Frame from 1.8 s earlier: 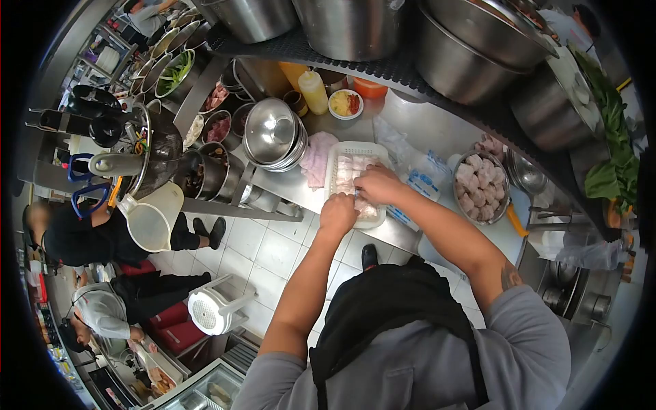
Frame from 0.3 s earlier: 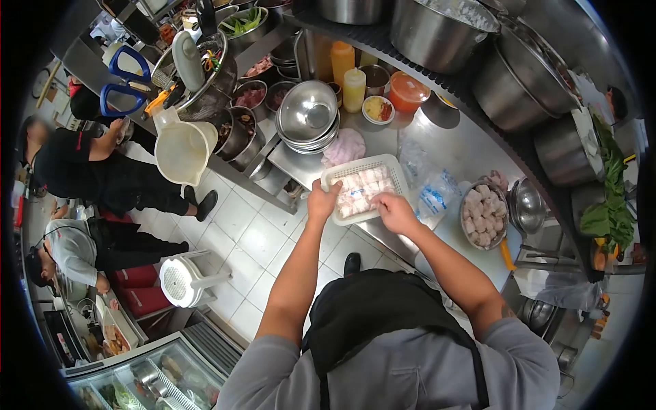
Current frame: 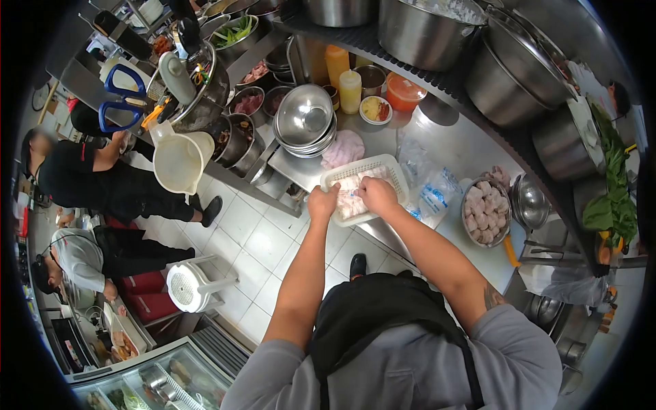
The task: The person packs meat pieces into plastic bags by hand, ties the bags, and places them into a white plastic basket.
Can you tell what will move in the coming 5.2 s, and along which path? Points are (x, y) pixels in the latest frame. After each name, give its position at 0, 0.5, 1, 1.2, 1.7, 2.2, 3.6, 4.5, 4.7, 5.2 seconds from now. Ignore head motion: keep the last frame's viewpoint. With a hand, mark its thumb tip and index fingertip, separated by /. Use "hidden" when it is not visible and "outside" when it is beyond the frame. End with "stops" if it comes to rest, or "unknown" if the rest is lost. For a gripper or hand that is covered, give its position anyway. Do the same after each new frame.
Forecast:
white plastic basket: (364, 190) (363, 189) (363, 188) (363, 188) (363, 188) (364, 188) (362, 184) (394, 183) stops
clear bag packed with meat: (360, 192) (366, 191) (371, 188) (368, 189) (358, 192) (359, 191) (351, 190) (360, 183) (365, 180) (378, 182)
left hand: (339, 185)/(323, 190) (354, 201)/(347, 180) (365, 205)/(361, 186) (366, 204)/(363, 186) (344, 195)/(330, 176) (337, 198)/(326, 197) (327, 188)/(321, 187) (346, 168)/(340, 175) (348, 160)/(341, 168) (358, 171)/(355, 166)
right hand: (357, 193)/(365, 191) (387, 187)/(382, 182) (400, 182)/(398, 181) (389, 183)/(388, 179) (375, 188)/(368, 178) (373, 195)/(372, 193) (350, 186)/(347, 179) (376, 167)/(357, 165) (379, 170)/(363, 165) (402, 161)/(373, 159)

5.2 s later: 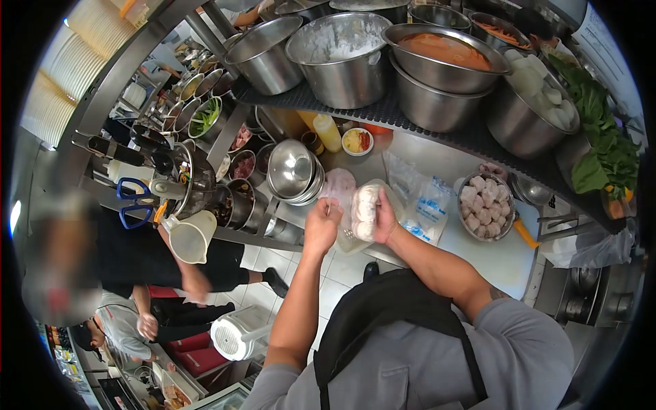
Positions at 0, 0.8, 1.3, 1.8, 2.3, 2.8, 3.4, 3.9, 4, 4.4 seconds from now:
clear bag packed with meat: (364, 213) (337, 209) (370, 217) (384, 215) (385, 220) (385, 220) (386, 220) (349, 224) stops
left hand: (341, 209)/(338, 205) (302, 190)/(297, 153) (358, 204)/(362, 197) (368, 197)/(372, 198) (359, 210)/(364, 205) (365, 238)/(366, 228) (385, 228)/(382, 204) (340, 221)/(336, 219) (340, 220)/(333, 219) (340, 221)/(331, 221)
right hand: (383, 187)/(356, 192) (347, 189)/(337, 186) (369, 172)/(362, 177) (391, 181)/(386, 181) (408, 213)/(401, 209) (408, 232)/(404, 231) (398, 218)/(395, 219) (370, 225)/(365, 222) (368, 229)/(364, 224) (372, 232)/(369, 224)

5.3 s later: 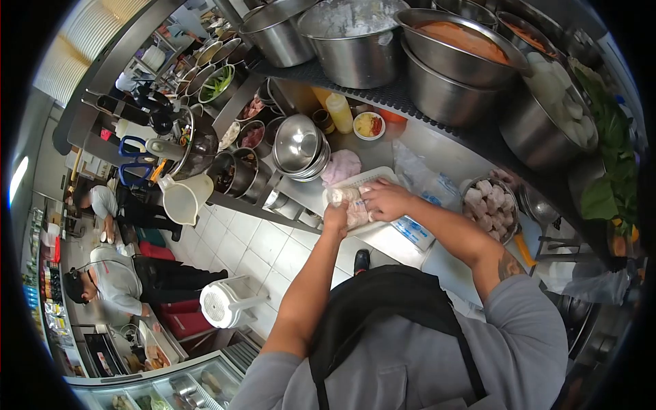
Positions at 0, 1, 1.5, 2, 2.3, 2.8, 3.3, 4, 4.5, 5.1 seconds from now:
right hand: (376, 215)/(372, 210) (379, 216)/(373, 207) (379, 216)/(372, 206) (379, 212)/(374, 204) (378, 211)/(371, 204) (373, 208)/(363, 189) (368, 218)/(349, 189) (349, 199)/(340, 186) (344, 193)/(336, 182) (370, 199)/(363, 196)

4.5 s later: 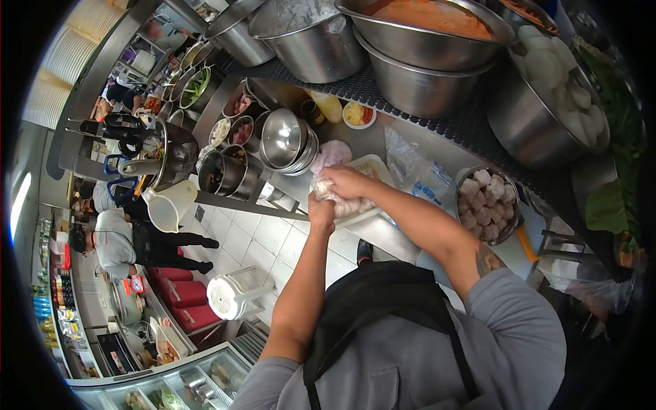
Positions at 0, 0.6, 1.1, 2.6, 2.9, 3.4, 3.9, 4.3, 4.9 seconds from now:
clear bag packed with meat: (341, 199) (346, 197) (348, 197) (353, 194) (351, 196) (354, 196) (365, 204) stops
clear plastic bag with blue print: (404, 157) (404, 157) (404, 157) (404, 157) (404, 157) (404, 157) (404, 157) (409, 167) (408, 188)
left hand: (334, 201)/(323, 189) (336, 200)/(323, 187) (341, 216)/(334, 186) (344, 214)/(344, 186) (369, 210)/(373, 182) (378, 194)/(375, 173) (420, 193)/(417, 165) (415, 182)/(410, 179) (412, 202)/(406, 214)
right hand: (332, 187)/(323, 176) (360, 192)/(353, 189) (369, 197)/(363, 190) (354, 217)/(366, 199) (380, 230)/(384, 218) (469, 266)/(474, 261) (509, 285)/(516, 275) (515, 297)/(519, 289) (505, 301)/(509, 292)

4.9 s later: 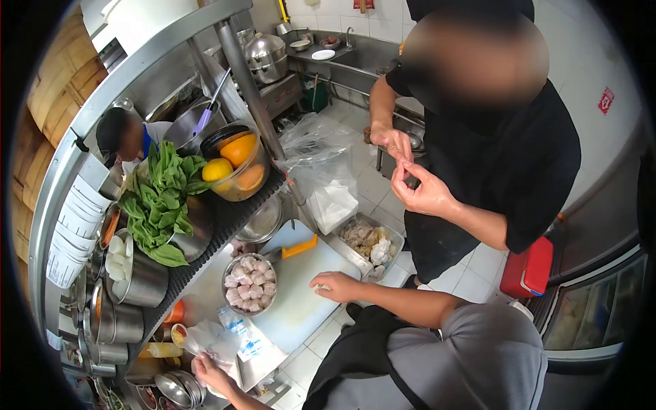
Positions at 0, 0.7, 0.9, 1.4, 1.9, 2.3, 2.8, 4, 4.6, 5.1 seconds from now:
clear plastic bag with blue print: (212, 342) (257, 324) (263, 320) (265, 337) (243, 343) (266, 329) (270, 335) (274, 323) (280, 328) (281, 331)
left hand: (199, 353)/(209, 359) (266, 330)/(270, 342) (263, 328)/(266, 326) (236, 358)/(233, 351) (216, 380)/(210, 380) (274, 322)/(262, 317) (258, 333)/(262, 345) (266, 331)/(262, 330) (278, 334)/(268, 333) (270, 343)/(268, 334)
right hand: (318, 293)/(313, 287) (272, 321)/(272, 312) (271, 300)/(268, 294) (276, 297)/(272, 301) (261, 308)/(267, 312) (263, 321)/(267, 323) (267, 317)/(273, 313) (280, 312)/(276, 316) (279, 313)/(281, 313) (284, 323)/(282, 322)

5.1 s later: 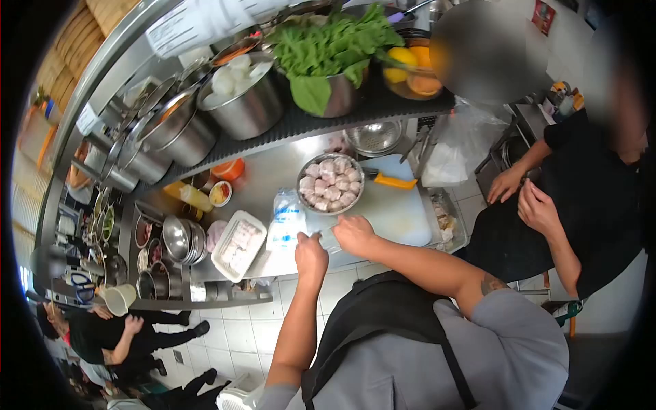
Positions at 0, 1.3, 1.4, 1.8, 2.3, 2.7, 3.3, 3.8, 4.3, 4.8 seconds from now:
clear plastic bag with blue print: (329, 243) (332, 241) (327, 240) (325, 232) (317, 255) (319, 256) (331, 238) (340, 236) (336, 242) (338, 244)
handful of pale meat pieces: hidden hidden hidden (337, 161) (327, 164) (326, 165) (333, 172) (348, 231) (338, 242) (339, 244)
left hand: (316, 246)/(320, 237) (318, 251)/(322, 246) (308, 251)/(310, 241) (316, 232)/(305, 218) (303, 262)/(299, 264) (308, 261)/(302, 265) (323, 239)/(314, 242) (344, 241)/(336, 238) (313, 237)/(306, 239) (324, 235)/(325, 235)
right hand: (343, 236)/(341, 234) (345, 226)/(336, 227) (345, 230)/(335, 229) (345, 221)/(334, 222) (328, 174)/(326, 164) (329, 174)/(326, 161) (337, 169)/(331, 164) (350, 237)/(347, 229) (340, 247)/(330, 241) (340, 248)/(335, 246)

